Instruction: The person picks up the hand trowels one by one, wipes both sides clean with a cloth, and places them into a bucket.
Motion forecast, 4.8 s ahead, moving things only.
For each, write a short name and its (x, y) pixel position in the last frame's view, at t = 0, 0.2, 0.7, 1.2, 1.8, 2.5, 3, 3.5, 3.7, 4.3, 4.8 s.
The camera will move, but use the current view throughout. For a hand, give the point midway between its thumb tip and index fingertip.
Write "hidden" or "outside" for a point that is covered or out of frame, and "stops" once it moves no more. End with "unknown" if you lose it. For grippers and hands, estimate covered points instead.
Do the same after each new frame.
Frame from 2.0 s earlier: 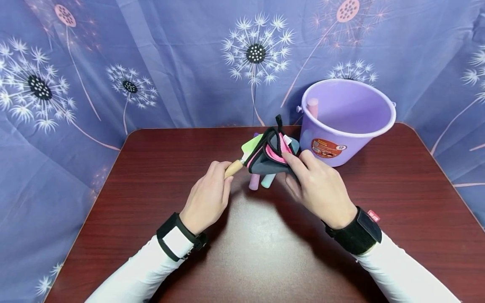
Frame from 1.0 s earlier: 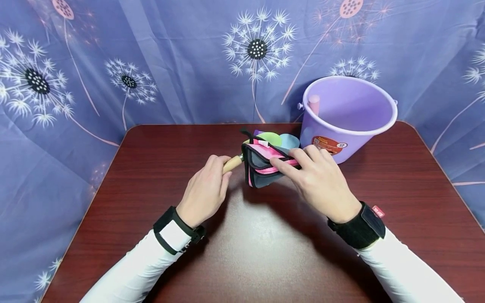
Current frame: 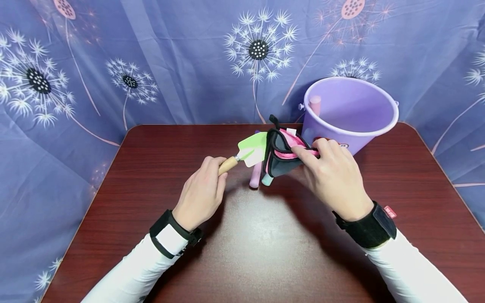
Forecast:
grey and pink folded cloth: (285, 154) (286, 151) (281, 148) (267, 160) (268, 169) (278, 159) (281, 150) (274, 151) (270, 157) (267, 165) (272, 163)
right hand: (292, 153) (297, 150) (305, 152) (281, 164) (281, 170) (294, 153) (303, 149) (296, 155) (287, 157) (279, 165) (287, 162)

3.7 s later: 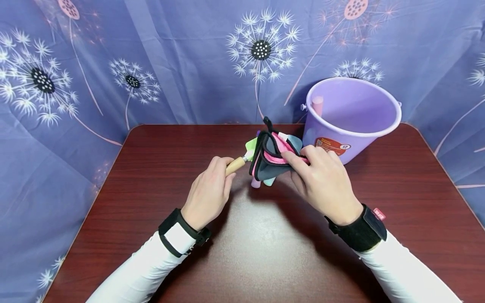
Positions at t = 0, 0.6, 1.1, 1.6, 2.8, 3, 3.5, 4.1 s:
green trowel with wooden handle: (248, 157) (247, 160) (248, 159) (248, 158) (245, 148) (241, 144) (239, 143) (246, 165)
grey and pink folded cloth: (272, 157) (270, 165) (274, 163) (289, 152) (275, 161) (272, 164) (267, 169) (271, 162)
left hand: (236, 169) (237, 170) (236, 170) (236, 170) (236, 160) (233, 157) (234, 161) (242, 173)
right hand: (289, 157) (281, 165) (290, 162) (305, 148) (288, 164) (285, 168) (285, 165) (294, 153)

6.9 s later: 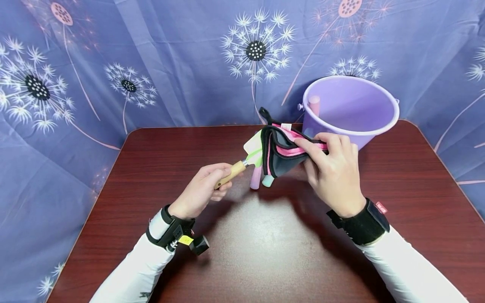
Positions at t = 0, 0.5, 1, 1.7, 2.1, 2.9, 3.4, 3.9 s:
grey and pink folded cloth: (286, 151) (288, 143) (276, 150) (270, 164) (276, 162) (290, 148) (283, 150) (275, 157)
right hand: (306, 147) (311, 143) (299, 153) (291, 160) (298, 157) (310, 147) (305, 149) (297, 154)

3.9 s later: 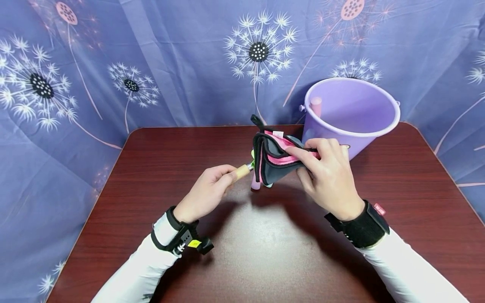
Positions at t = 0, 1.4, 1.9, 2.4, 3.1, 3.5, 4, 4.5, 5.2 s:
green trowel with wooden handle: (252, 165) (251, 163) (250, 159) (244, 151) (251, 123) (282, 98) (324, 91) (337, 106) hidden
grey and pink folded cloth: (277, 157) (289, 149) (288, 146) (278, 156) (279, 171) (278, 178) (278, 189) (275, 193) (272, 197)
left hand: (241, 178) (239, 176) (238, 173) (237, 167) (242, 137) (273, 113) (308, 96) (335, 99) (335, 105)
right hand: (300, 154) (309, 146) (309, 148) (297, 159) (298, 168) (300, 175) (299, 185) (295, 189) (292, 192)

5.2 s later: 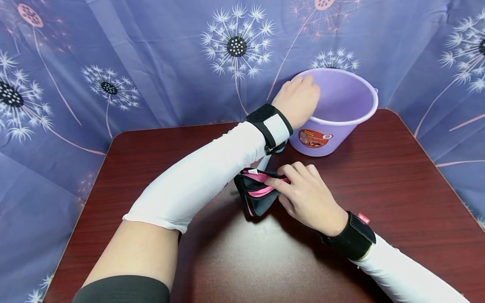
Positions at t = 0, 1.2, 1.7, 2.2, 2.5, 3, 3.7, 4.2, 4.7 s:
grey and pink folded cloth: (258, 192) (262, 189) (270, 185) (271, 185) (271, 185) (270, 182) (260, 169) (256, 168) (257, 166)
purple trowel with pink handle: (231, 171) (231, 171) (231, 171) (238, 153) (237, 154) (227, 149) (204, 145) (203, 163) (210, 169)
left hand: (314, 97) (256, 94) (241, 140) (248, 162) (245, 163) (236, 158) (220, 156) (222, 170) (227, 180)
right hand: (277, 185) (282, 182) (290, 181) (291, 180) (290, 180) (289, 177) (282, 162) (275, 160) (275, 156)

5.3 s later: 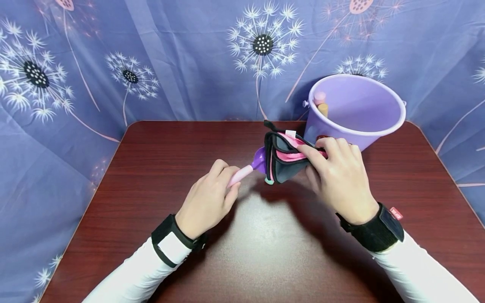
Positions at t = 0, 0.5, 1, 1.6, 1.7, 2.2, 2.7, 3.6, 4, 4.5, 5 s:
grey and pink folded cloth: (286, 157) (291, 145) (282, 154) (275, 166) (275, 168) (288, 164) (292, 157) (279, 165) (281, 170) (285, 169) (294, 160)
purple trowel with pink handle: (253, 166) (254, 162) (257, 163) (251, 167) (251, 166) (255, 161) (252, 158) stops
left hand: (241, 179) (245, 176) (250, 175) (248, 174) (247, 173) (244, 172) (241, 171) (245, 169) (245, 169) (244, 169) (241, 169)
right hand: (308, 152) (315, 150) (303, 156) (292, 163) (297, 162) (309, 155) (315, 154) (297, 167) (297, 168) (303, 162) (312, 156)

